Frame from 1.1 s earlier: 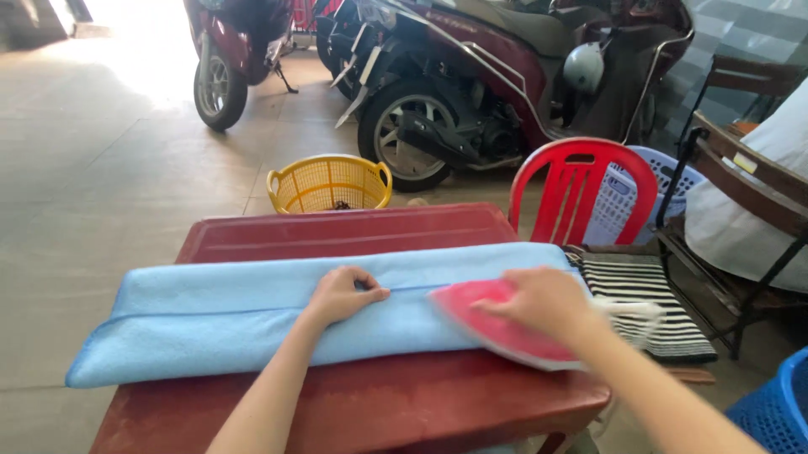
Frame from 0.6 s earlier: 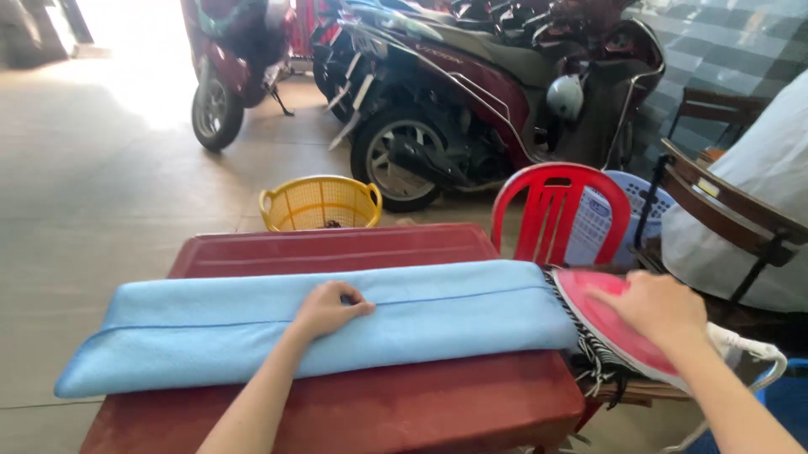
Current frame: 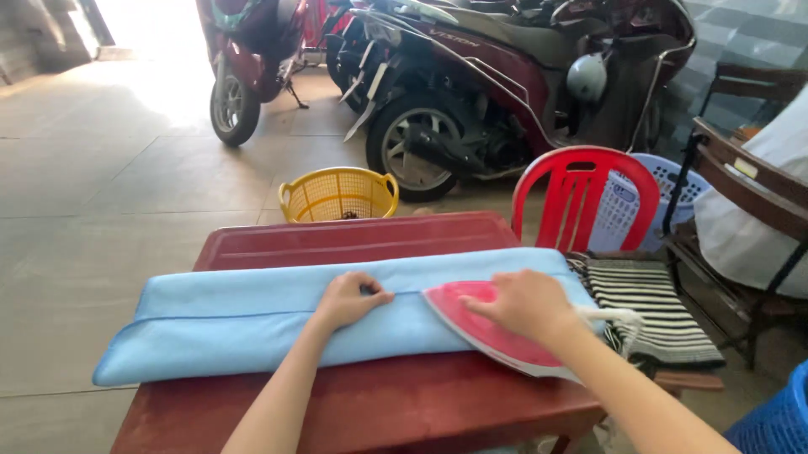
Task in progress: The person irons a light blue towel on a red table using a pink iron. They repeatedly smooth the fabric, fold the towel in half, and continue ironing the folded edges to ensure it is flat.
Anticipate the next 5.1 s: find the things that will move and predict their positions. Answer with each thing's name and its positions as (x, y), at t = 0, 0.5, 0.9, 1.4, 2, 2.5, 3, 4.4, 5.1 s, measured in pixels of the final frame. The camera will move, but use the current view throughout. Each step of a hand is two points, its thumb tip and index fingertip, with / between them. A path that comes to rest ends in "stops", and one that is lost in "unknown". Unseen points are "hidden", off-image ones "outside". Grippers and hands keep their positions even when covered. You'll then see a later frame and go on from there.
pink and white iron: (508, 325) (635, 348) (585, 302) (397, 318) (385, 323) (367, 328) (333, 329) (239, 329) (181, 348)
left hand: (391, 297)/(382, 297) (390, 298)/(383, 297) (339, 306)/(326, 307) (330, 305)/(323, 303) (327, 301)/(323, 300) (284, 310)/(273, 310) (238, 315)/(230, 315) (165, 323)/(155, 328) (133, 326)/(141, 332)
right hand: (460, 303)/(502, 302) (595, 295)/(634, 312) (537, 263)/(580, 263) (359, 319)/(393, 296) (343, 325)/(380, 302) (326, 331)/(364, 304) (290, 335)/(333, 305) (175, 337)/(237, 302) (110, 357)/(181, 323)

